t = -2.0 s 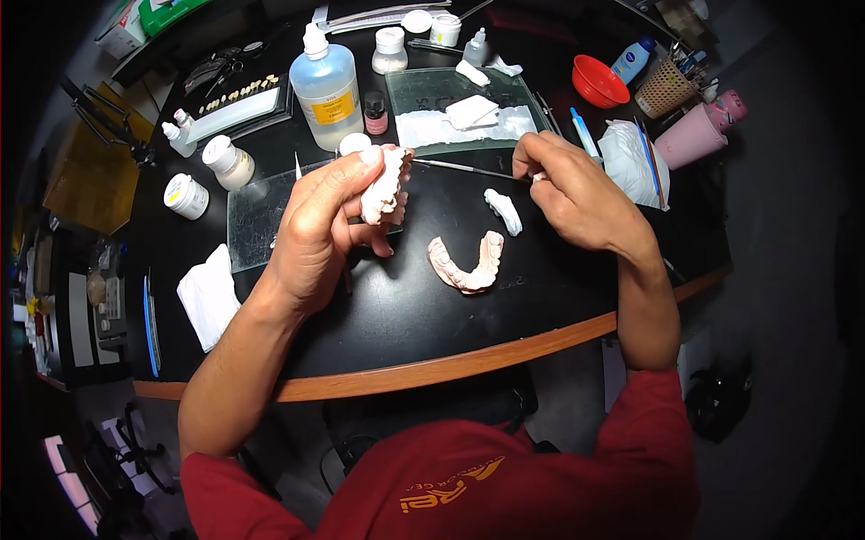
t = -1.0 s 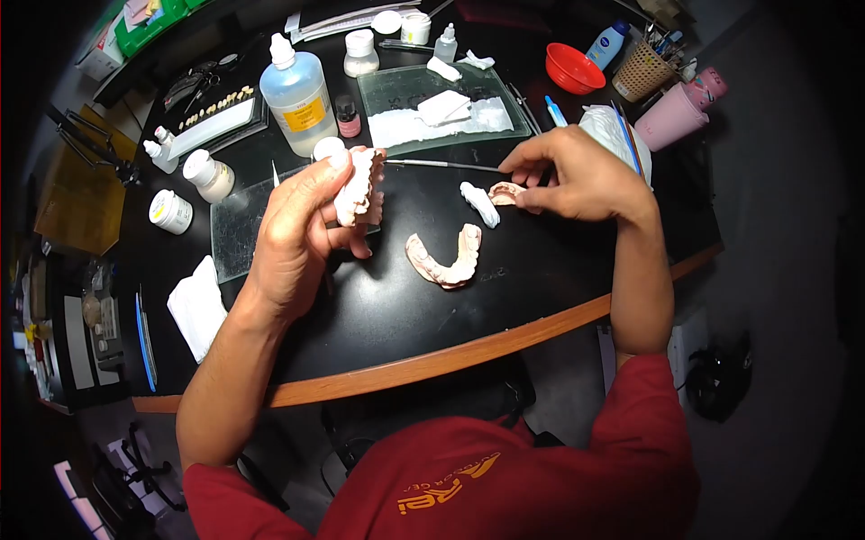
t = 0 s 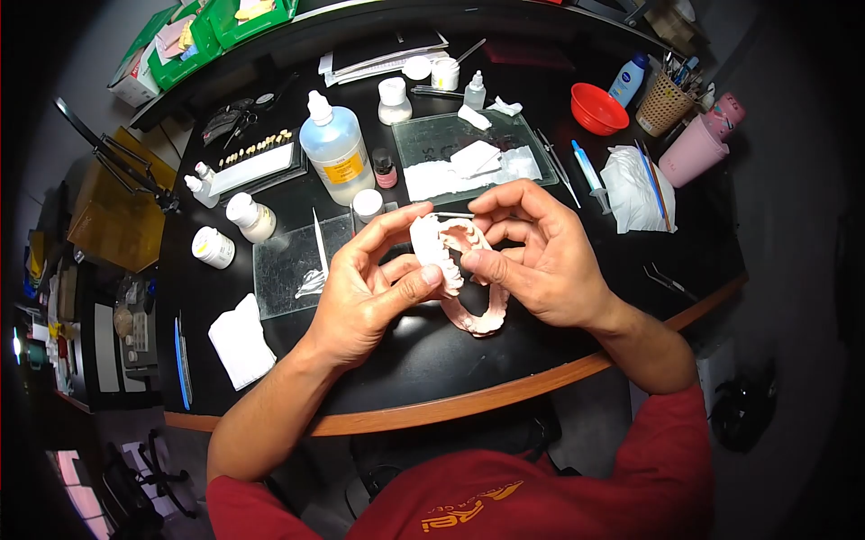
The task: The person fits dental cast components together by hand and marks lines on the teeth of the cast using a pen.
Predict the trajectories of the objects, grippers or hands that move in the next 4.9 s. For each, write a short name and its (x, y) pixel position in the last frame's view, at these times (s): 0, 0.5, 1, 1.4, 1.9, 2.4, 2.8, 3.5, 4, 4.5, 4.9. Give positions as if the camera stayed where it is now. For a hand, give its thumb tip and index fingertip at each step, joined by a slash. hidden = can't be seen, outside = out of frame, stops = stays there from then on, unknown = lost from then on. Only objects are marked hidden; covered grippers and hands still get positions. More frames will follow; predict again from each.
partial lower dental cast: (469, 239) (465, 247) (460, 242) (459, 241) (460, 245) (462, 249) stops
left hand: (438, 272)/(430, 209) (441, 271)/(421, 203) (435, 269)/(414, 200) (436, 270)/(417, 202) (438, 279)/(418, 198) (438, 279)/(425, 200) (437, 288)/(421, 196) (434, 286)/(417, 195) (431, 273)/(423, 203) stops
right hand: (471, 256)/(475, 215) (478, 264)/(462, 219) (475, 272)/(467, 222) (472, 272)/(462, 220) (475, 276)/(463, 226) (476, 280)/(467, 229) (475, 280)/(465, 235) (480, 279)/(467, 234) (473, 277)/(464, 232) (473, 279)/(465, 235) (476, 273)/(464, 232)

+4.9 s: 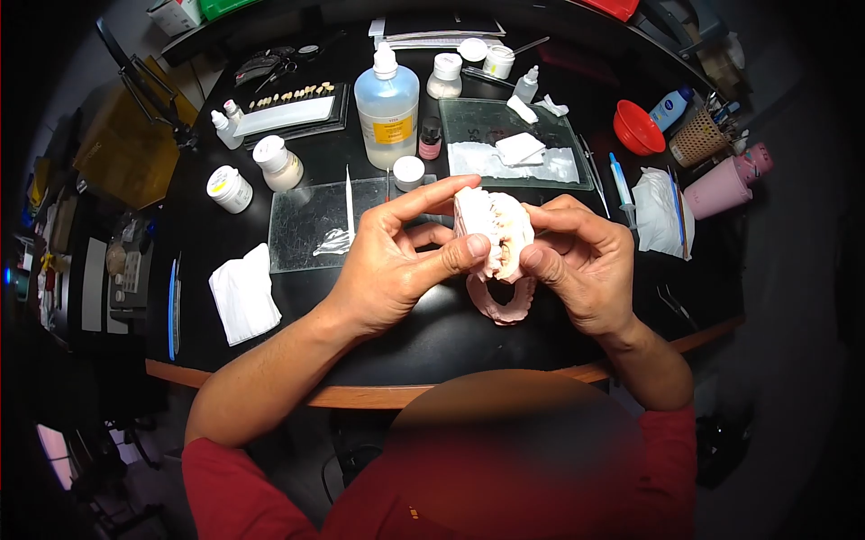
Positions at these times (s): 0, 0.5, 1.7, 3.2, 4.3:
left hand: (489, 245)/(478, 182) (487, 249)/(480, 180) (484, 254)/(481, 181) (483, 254)/(485, 177) (485, 273)/(482, 173)

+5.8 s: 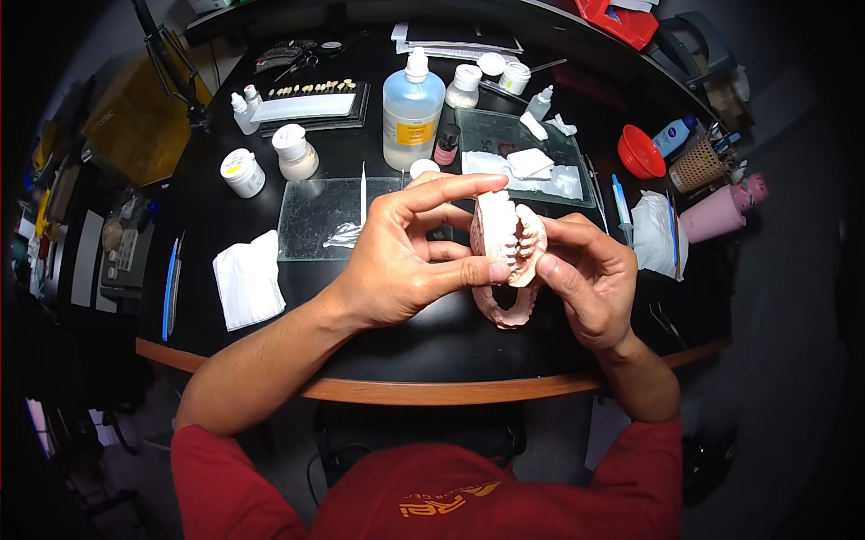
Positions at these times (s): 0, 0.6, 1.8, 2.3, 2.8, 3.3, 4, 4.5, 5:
full-arch upper dental cast: (493, 229) (497, 235) (492, 226) (460, 226) (444, 223) (438, 217) (454, 219) (449, 227) (483, 228)
partial lower dental cast: (528, 244) (527, 249) (529, 244) (520, 253) (512, 265) (517, 249) (525, 249) (524, 250) (531, 245)
left hand: (500, 275)/(503, 182) (497, 279)/(504, 189) (500, 270)/(501, 178) (463, 222)/(487, 213) (490, 245)/(485, 214) (482, 236)/(478, 202) (427, 180)/(476, 184) (412, 171)/(491, 209) (498, 251)/(490, 189)
right hand: (543, 263)/(534, 224) (543, 260)/(527, 224) (536, 273)/(541, 226) (539, 256)/(517, 229) (533, 263)/(504, 243) (526, 275)/(530, 236) (527, 268)/(528, 202) (534, 262)/(525, 215) (545, 265)/(533, 210)

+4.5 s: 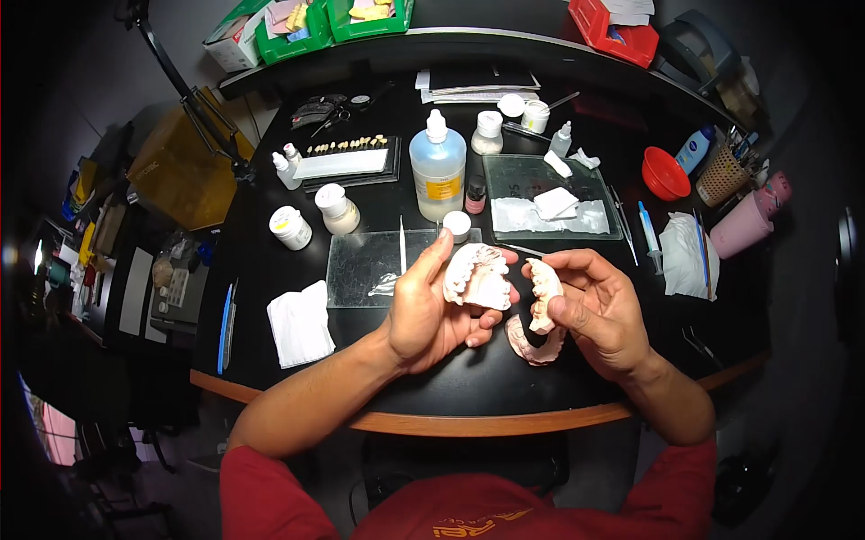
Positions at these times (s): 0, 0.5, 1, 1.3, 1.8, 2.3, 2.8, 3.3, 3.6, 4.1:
full-arch upper dental cast: (477, 277) (506, 277) (511, 280) (513, 284) stops
left hand: (440, 228)/(515, 256) (517, 299)/(513, 238) (527, 329)/(525, 236) (528, 336)/(529, 241) stops
right hand: (553, 305)/(545, 261) (562, 307)/(551, 256) (556, 321)/(553, 260) stops

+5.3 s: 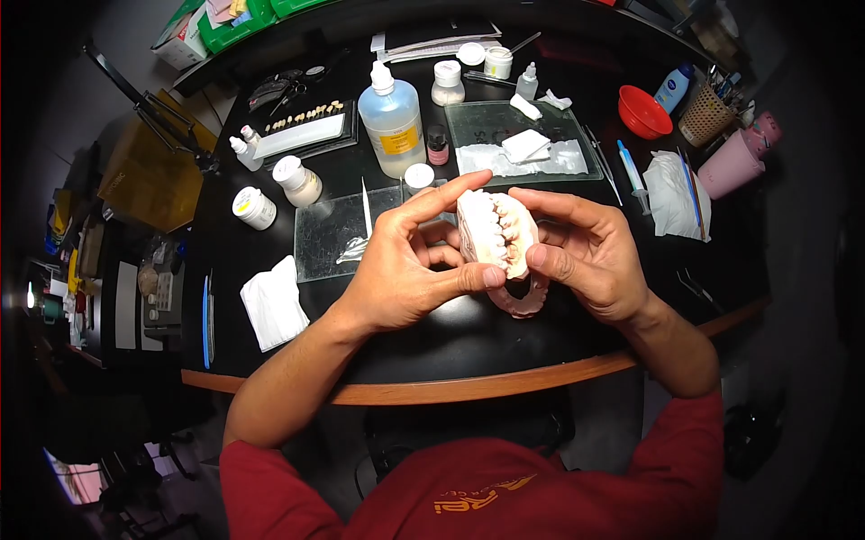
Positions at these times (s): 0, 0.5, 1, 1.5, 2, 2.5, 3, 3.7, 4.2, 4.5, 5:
right hand: (533, 255)/(511, 192) (526, 264)/(512, 198) (525, 270)/(515, 200) (525, 271)/(518, 204) (520, 280)/(513, 197) stops

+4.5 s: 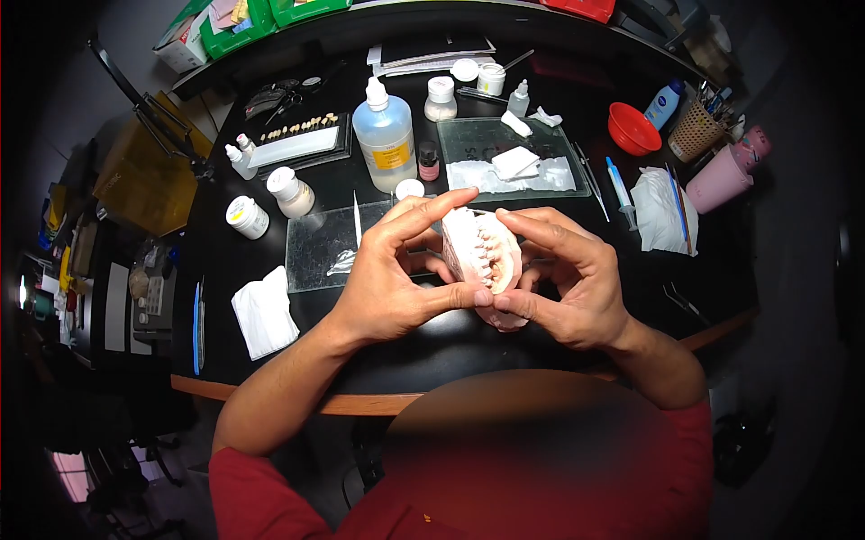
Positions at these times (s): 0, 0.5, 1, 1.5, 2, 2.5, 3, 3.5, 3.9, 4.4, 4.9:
left hand: (488, 300)/(478, 194) (486, 305)/(480, 197) (483, 310)/(478, 197) (483, 307)/(477, 198) (490, 302)/(475, 199) (485, 311)/(474, 199) (488, 304)/(485, 201) (489, 300)/(486, 205) (482, 286)/(474, 220) (481, 276)/(475, 225) (481, 277)/(474, 224)

